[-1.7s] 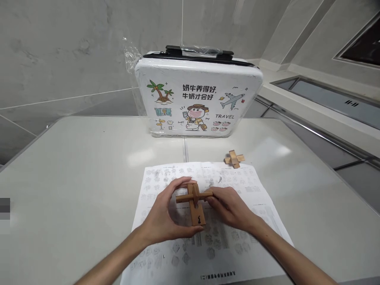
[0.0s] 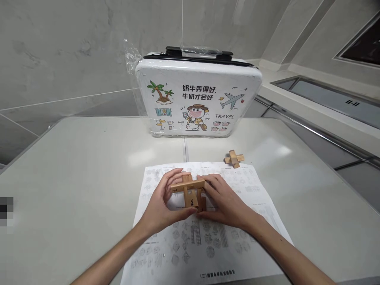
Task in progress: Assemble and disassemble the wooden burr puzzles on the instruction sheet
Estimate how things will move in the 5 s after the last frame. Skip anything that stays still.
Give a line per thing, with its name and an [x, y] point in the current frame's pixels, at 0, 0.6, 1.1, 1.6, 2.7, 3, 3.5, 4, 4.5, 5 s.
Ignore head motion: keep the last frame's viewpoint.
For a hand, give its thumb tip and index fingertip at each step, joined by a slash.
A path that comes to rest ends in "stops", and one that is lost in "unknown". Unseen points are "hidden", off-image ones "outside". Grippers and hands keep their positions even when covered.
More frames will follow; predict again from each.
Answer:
brown wooden puzzle piece with closed slot: [188, 185] [193, 189] [196, 189] [203, 188] [211, 176] [214, 194] [211, 196] [210, 197] [203, 199] [180, 185]
brown notched wooden piece marked 1: [190, 195] [194, 200] [199, 205] [197, 210] [199, 195] [199, 195] [199, 195] [199, 195] [193, 198] [173, 190]
brown notched wooden piece marked 3: [201, 199] [202, 200] hidden hidden [184, 193] [183, 197] [182, 196] [185, 199] [185, 205] [170, 197]
left hand: [195, 209]/[183, 171] [200, 219]/[188, 174] [203, 235]/[199, 185] [187, 202]/[212, 201] [185, 196]/[182, 205] [187, 189]/[176, 203] [184, 186]/[174, 201] [200, 211]/[196, 182] [201, 224]/[198, 180] [189, 197]/[183, 171]
right hand: [198, 214]/[193, 181] [206, 193]/[202, 188] [208, 188]/[205, 188] [208, 190]/[204, 190] [224, 169]/[215, 169] [217, 174]/[209, 182] [213, 180]/[205, 181] [213, 177]/[210, 181] [208, 187]/[204, 188] [204, 192]/[199, 194]

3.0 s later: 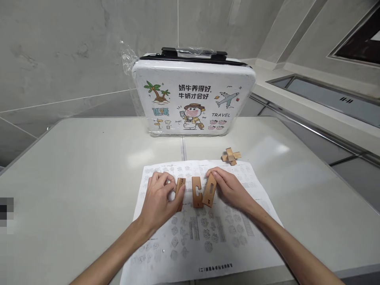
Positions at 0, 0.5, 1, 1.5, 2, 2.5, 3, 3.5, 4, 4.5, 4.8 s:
brown wooden puzzle piece with closed slot: [210, 190] [208, 193] [207, 194] [199, 195] [176, 182] [157, 170] [153, 169] stops
brown notched wooden piece marked 1: [197, 192] [197, 192] [197, 192] [190, 195] [171, 187] [153, 177] [146, 175] stops
brown notched wooden piece marked 3: [180, 194] [180, 193] [183, 195] [182, 201] [167, 194] [153, 187] [139, 181] stops
small pale wooden burr puzzle: [231, 156] [231, 156] [231, 156] [231, 156] [231, 156] [231, 156] [231, 156] [230, 157] [207, 181] [200, 218] [193, 204]
left hand: [184, 187]/[174, 200] [182, 184]/[173, 198] [197, 208]/[193, 179] [199, 221]/[195, 177] [187, 194]/[180, 169] [171, 176]/[157, 158] [187, 197]/[191, 193] [187, 201]/[193, 199] [193, 203]/[188, 178] [203, 253]/[205, 204] [202, 228]/[193, 194]
right hand: [214, 171]/[206, 180] [210, 178]/[203, 178] [210, 175]/[208, 179] [205, 184]/[201, 186] [201, 189]/[197, 191] [202, 188]/[198, 192] [220, 161]/[216, 170] [232, 158]/[232, 160] [207, 190]/[216, 207] [210, 231]/[214, 235] [201, 207]/[201, 211]

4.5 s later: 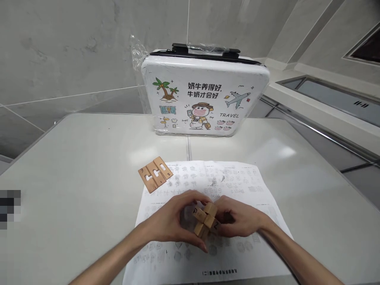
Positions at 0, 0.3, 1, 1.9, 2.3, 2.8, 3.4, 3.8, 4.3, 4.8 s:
small pale wooden burr puzzle: [206, 220] [199, 205] [195, 194] [193, 190] [196, 196] [194, 186] [194, 192] [195, 196] [192, 201] [139, 203]
left hand: [209, 257]/[212, 206] [208, 230]/[199, 195] [206, 211]/[192, 188] [203, 207]/[190, 182] [207, 216]/[195, 188] [198, 200]/[181, 184] [198, 202]/[187, 183] [201, 214]/[197, 183] [200, 212]/[199, 189] [154, 209]/[140, 187]
right hand: [216, 234]/[220, 238] [206, 208]/[206, 212] [203, 206]/[199, 189] [204, 193]/[202, 184] [207, 196]/[202, 191] [211, 183]/[209, 180] [207, 192]/[207, 189] [205, 204]/[204, 198] [203, 205]/[198, 201] [204, 197]/[200, 199]

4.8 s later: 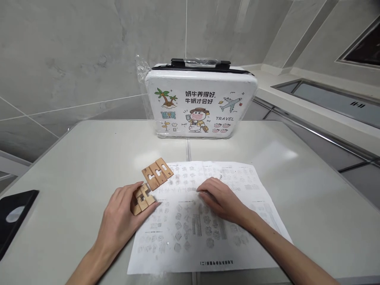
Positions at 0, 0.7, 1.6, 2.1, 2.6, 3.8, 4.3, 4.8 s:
brown notched wooden piece marked 3: [150, 178] [150, 178] [150, 178] [150, 178] [150, 178] [150, 178] [150, 178] [156, 183]
small pale wooden burr puzzle: [142, 199] [151, 196] stops
left hand: [156, 204]/[144, 184] [137, 162]/[136, 161] [142, 158]/[140, 160] [142, 158]/[140, 161] [142, 158]/[141, 161] [143, 159]/[142, 162] [146, 159]/[144, 162] [169, 182]/[167, 167]

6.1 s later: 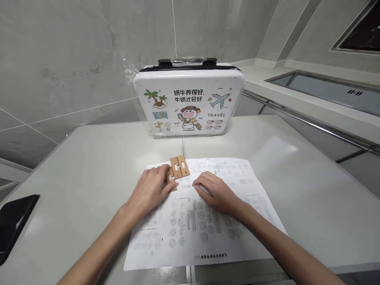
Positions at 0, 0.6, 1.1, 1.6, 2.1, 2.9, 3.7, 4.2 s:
brown wooden puzzle piece with closed slot: [183, 165] [191, 163] [199, 177] [201, 173] [203, 167] [202, 165] [191, 174] [190, 180]
brown notched wooden piece marked 3: [170, 177] [181, 180] [181, 179] [178, 183] [178, 179] [194, 174] stops
left hand: [176, 182]/[171, 173] [194, 191]/[187, 162] [195, 189]/[184, 160] [187, 193]/[179, 167] [177, 181]/[172, 189] [186, 179]/[189, 193] [187, 179]/[187, 194] [190, 181]/[193, 194]
right hand: [198, 186]/[193, 189] [196, 186]/[189, 170] [198, 184]/[196, 176] [205, 178]/[201, 173] [207, 172]/[206, 174] [205, 173]/[198, 164] [201, 185]/[188, 172] [200, 185]/[189, 179]

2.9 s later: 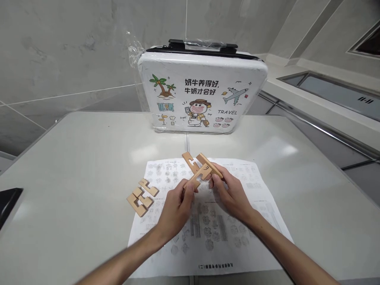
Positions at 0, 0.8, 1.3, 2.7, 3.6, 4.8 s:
brown wooden puzzle piece with closed slot: [210, 165] [199, 175] [198, 183] [183, 172] [189, 177] [196, 183]
brown notched wooden piece marked 1: [190, 162] [190, 162] [190, 162] [198, 179] [213, 180] [216, 179]
brown notched wooden piece marked 3: [200, 175] [201, 175] [201, 173] [184, 164] [189, 167] [196, 171]
left hand: [194, 181]/[196, 196] [196, 182]/[194, 198] [200, 185]/[200, 198] [184, 174]/[190, 189] [189, 180]/[193, 197] [201, 186]/[205, 197]
right hand: [214, 175]/[206, 164] [208, 188]/[196, 173] [209, 189]/[197, 181] [207, 185]/[201, 182] [207, 194]/[209, 165] [220, 183]/[206, 168]

